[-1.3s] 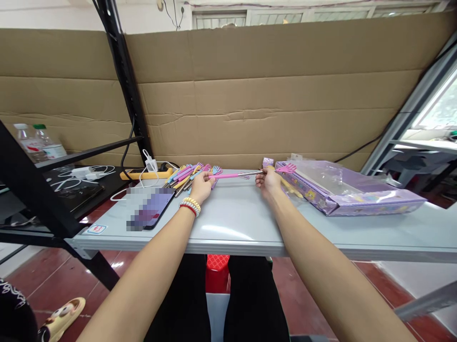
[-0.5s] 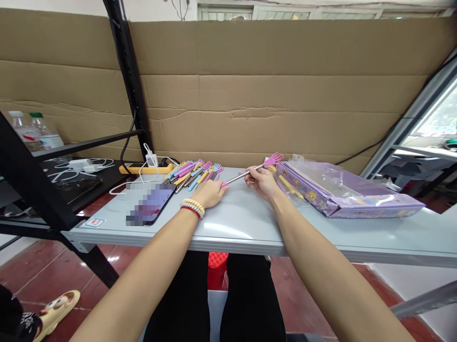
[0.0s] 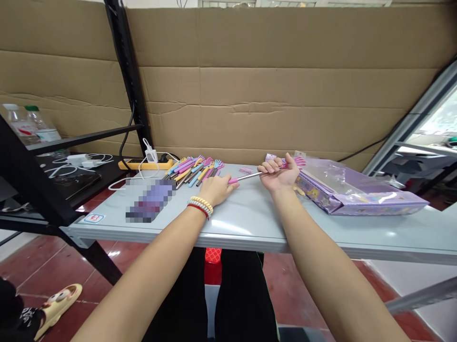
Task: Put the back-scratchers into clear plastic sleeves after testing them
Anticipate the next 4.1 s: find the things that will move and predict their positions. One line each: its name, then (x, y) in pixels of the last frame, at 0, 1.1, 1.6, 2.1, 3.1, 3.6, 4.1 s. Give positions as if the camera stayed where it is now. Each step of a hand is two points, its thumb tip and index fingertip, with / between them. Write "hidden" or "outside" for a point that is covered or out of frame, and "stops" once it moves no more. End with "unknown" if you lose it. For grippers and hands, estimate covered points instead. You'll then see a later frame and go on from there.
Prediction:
pink telescopic back-scratcher: (258, 174) (259, 177) (261, 178) (256, 180) (247, 168) (336, 165) (298, 165)
left hand: (237, 184)/(228, 184) (250, 186)/(233, 188) (250, 188)/(235, 190) (247, 188)/(233, 188) (222, 176)/(220, 179) (222, 173)/(223, 174) (207, 173)/(212, 172)
right hand: (286, 151)/(281, 167) (274, 151)/(269, 173) (280, 153)/(284, 170) (262, 161)/(271, 173) (271, 154)/(271, 162) unknown

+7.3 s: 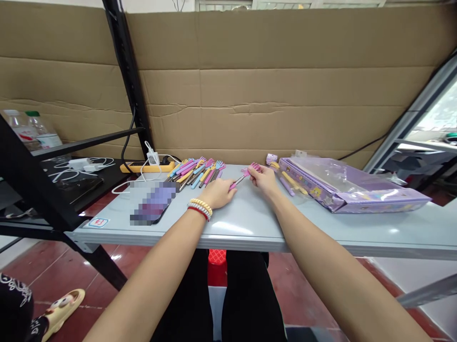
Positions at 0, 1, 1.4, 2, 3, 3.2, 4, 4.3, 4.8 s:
pink telescopic back-scratcher: (236, 182) (233, 182) (232, 181) (239, 192) (240, 195) (238, 195) (232, 185) (234, 184) (236, 184)
left hand: (235, 190)/(236, 184) (228, 189)/(225, 191) (231, 185)/(227, 189) (226, 187)/(226, 189) (231, 183)/(228, 167) (238, 184)/(238, 176) (231, 189)/(237, 184) (233, 188)/(234, 184) (235, 190)/(234, 187)
right hand: (247, 166)/(249, 174) (240, 178)/(246, 168) (233, 185)/(230, 175) (234, 189)/(230, 184) (232, 186)/(233, 181) (232, 187)/(235, 182) (233, 182)/(237, 184) (239, 175)/(248, 175) (244, 178)/(248, 170)

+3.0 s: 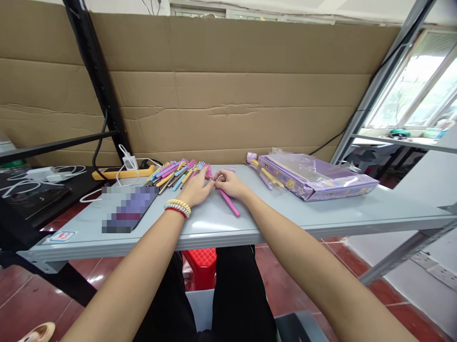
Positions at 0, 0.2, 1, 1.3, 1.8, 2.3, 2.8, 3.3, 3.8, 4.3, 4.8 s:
pink telescopic back-scratcher: (222, 193) (220, 193) (213, 184) (215, 183) (218, 183) (220, 178) (224, 175) (220, 181) (218, 183) (223, 189) (222, 195)
left hand: (212, 181)/(209, 167) (218, 182)/(219, 175) (213, 188)/(219, 183) (215, 187)/(216, 182) (216, 188)/(216, 186) (216, 184)/(214, 185) (220, 185)/(214, 191) (223, 194)/(209, 204) (223, 195)/(209, 204) (225, 196)/(210, 205) (221, 198)/(212, 205)
right hand: (213, 185)/(215, 180) (214, 185)/(216, 181) (214, 180)/(218, 182) (220, 173)/(228, 173) (225, 176)/(228, 168) (227, 166)/(231, 167) (217, 172)/(223, 178) (215, 173)/(220, 180) (212, 177)/(220, 188) (218, 183)/(223, 191) (217, 189)/(221, 195)

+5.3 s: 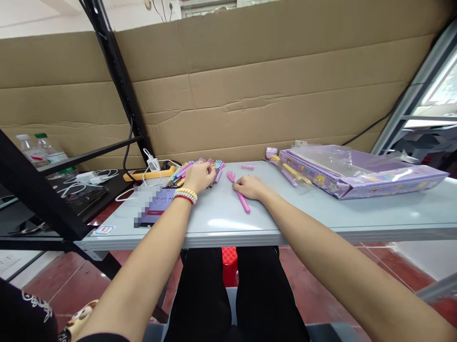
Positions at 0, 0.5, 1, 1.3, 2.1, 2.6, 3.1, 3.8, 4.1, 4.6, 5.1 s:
left hand: (215, 170)/(212, 175) (212, 184)/(211, 185) (212, 186)/(211, 186) (212, 186)/(211, 185) (212, 185)/(210, 186) (218, 177)/(208, 170) (219, 179)/(209, 174) (218, 182)/(207, 176) (220, 183)/(207, 176) (221, 184)/(211, 173) (222, 184)/(215, 179)

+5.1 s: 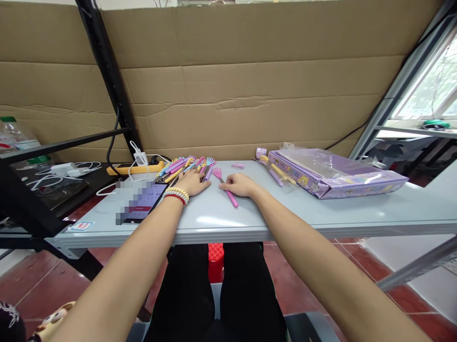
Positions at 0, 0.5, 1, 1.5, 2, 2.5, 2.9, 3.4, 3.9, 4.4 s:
pink telescopic back-scratcher: (226, 187) (226, 188) (225, 188) (226, 188) (226, 188) (225, 187) (226, 188) (227, 188) (221, 182) (217, 175)
left hand: (211, 182)/(205, 177) (210, 181)/(205, 177) (210, 182)/(205, 176) (210, 182)/(204, 176) (210, 182)/(204, 176) (211, 182)/(204, 175) (211, 182)/(204, 173) (211, 182)/(204, 175) (207, 160)/(206, 173) (207, 161)/(204, 168)

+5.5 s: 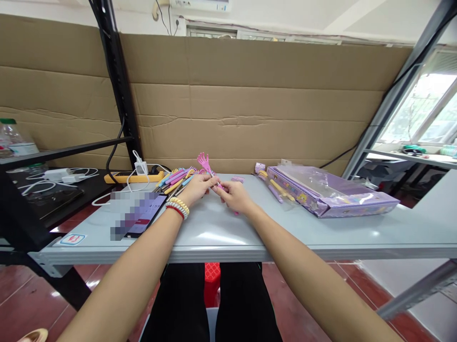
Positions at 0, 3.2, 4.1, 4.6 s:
pink telescopic back-scratcher: (218, 184) (192, 180) stops
left hand: (222, 176)/(214, 187) (200, 164)/(201, 177) (209, 173)/(195, 177) (209, 180)/(193, 177)

